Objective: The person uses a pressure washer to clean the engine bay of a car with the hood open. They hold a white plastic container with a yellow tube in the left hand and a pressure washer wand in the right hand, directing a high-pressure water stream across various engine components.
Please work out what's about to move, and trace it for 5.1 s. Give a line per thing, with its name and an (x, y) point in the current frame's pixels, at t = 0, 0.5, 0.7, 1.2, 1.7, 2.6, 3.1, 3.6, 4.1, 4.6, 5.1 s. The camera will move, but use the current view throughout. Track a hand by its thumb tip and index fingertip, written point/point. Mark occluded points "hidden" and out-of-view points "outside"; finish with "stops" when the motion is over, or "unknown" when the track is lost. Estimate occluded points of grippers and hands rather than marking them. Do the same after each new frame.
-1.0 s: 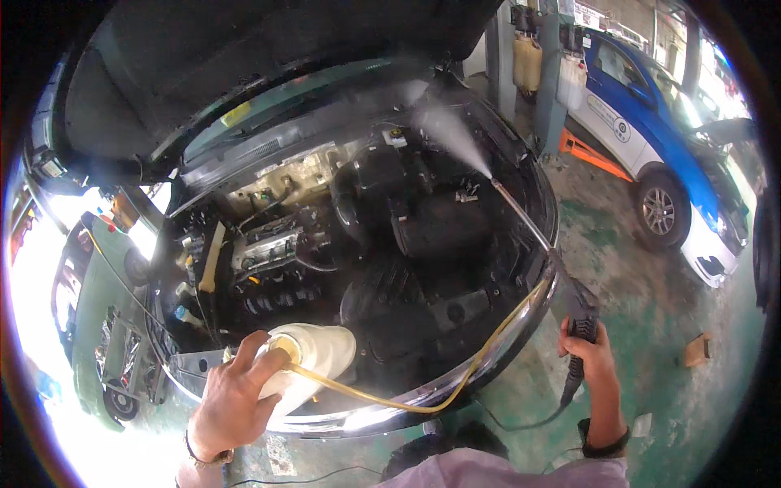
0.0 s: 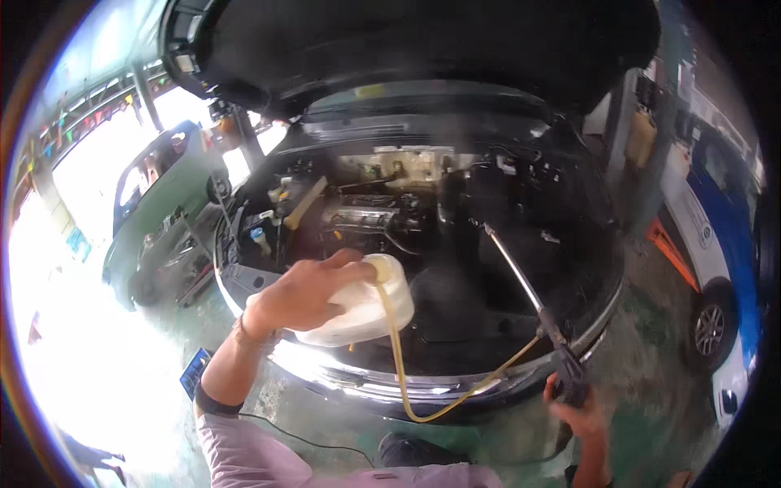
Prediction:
pressure washer wand: (552, 332) (556, 309) (585, 323) (590, 336) (535, 320) (475, 285) (463, 270) (598, 324) (562, 417) (551, 407) (515, 414)
left hand: (337, 305)/(370, 277) (351, 311)/(376, 276) (338, 310)/(369, 281) (337, 310)/(368, 278) (344, 310)/(373, 279) (356, 305)/(391, 274) (355, 302)/(393, 274) (342, 310)/(374, 279) (334, 305)/(366, 278) stops
right hand: (550, 405)/(554, 383) (530, 401)/(540, 373) (549, 397)/(563, 376) (546, 413)/(561, 393) (513, 407)/(524, 385) (478, 378)/(479, 349) (468, 349)/(468, 321) (562, 391)/(568, 382) (539, 476)/(546, 469) (542, 472)/(551, 457) (524, 468)/(530, 460)

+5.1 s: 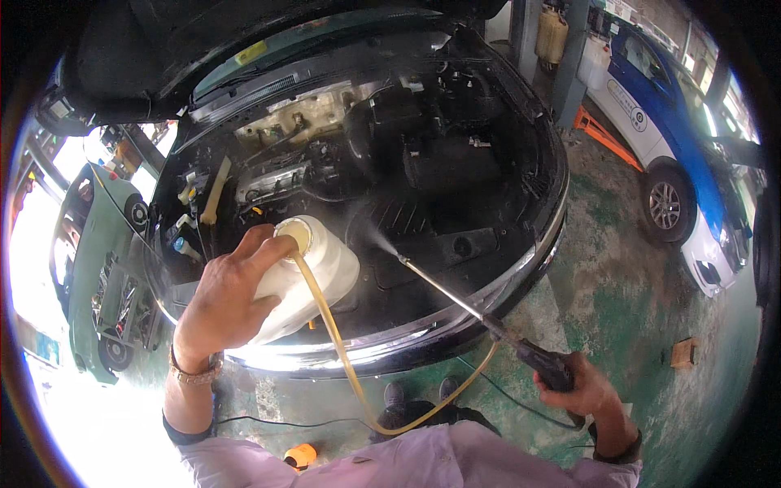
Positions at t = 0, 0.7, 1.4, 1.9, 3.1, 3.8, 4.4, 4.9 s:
white plastic jug with yellow tube: (307, 283) (308, 281) (302, 285) (299, 286) (299, 285) (282, 274) (275, 263) (345, 203)
pressure washer wand: (506, 337) (585, 291) (569, 260) (547, 214) (511, 210) (358, 173) (369, 192) (539, 148)
left hand: (267, 296)/(289, 248) (269, 297)/(285, 250) (268, 293)/(293, 247) (272, 291)/(297, 245) (281, 284)/(303, 240) (310, 283)/(311, 232) (274, 240)/(301, 187) (344, 170)/(363, 115)
right hand: (537, 389)/(540, 378) (582, 363)/(583, 351) (592, 324)/(589, 310) (560, 270)/(560, 267) (532, 287)/(523, 266) (365, 260)/(377, 218) (364, 261)/(376, 243) (551, 229)/(545, 205)

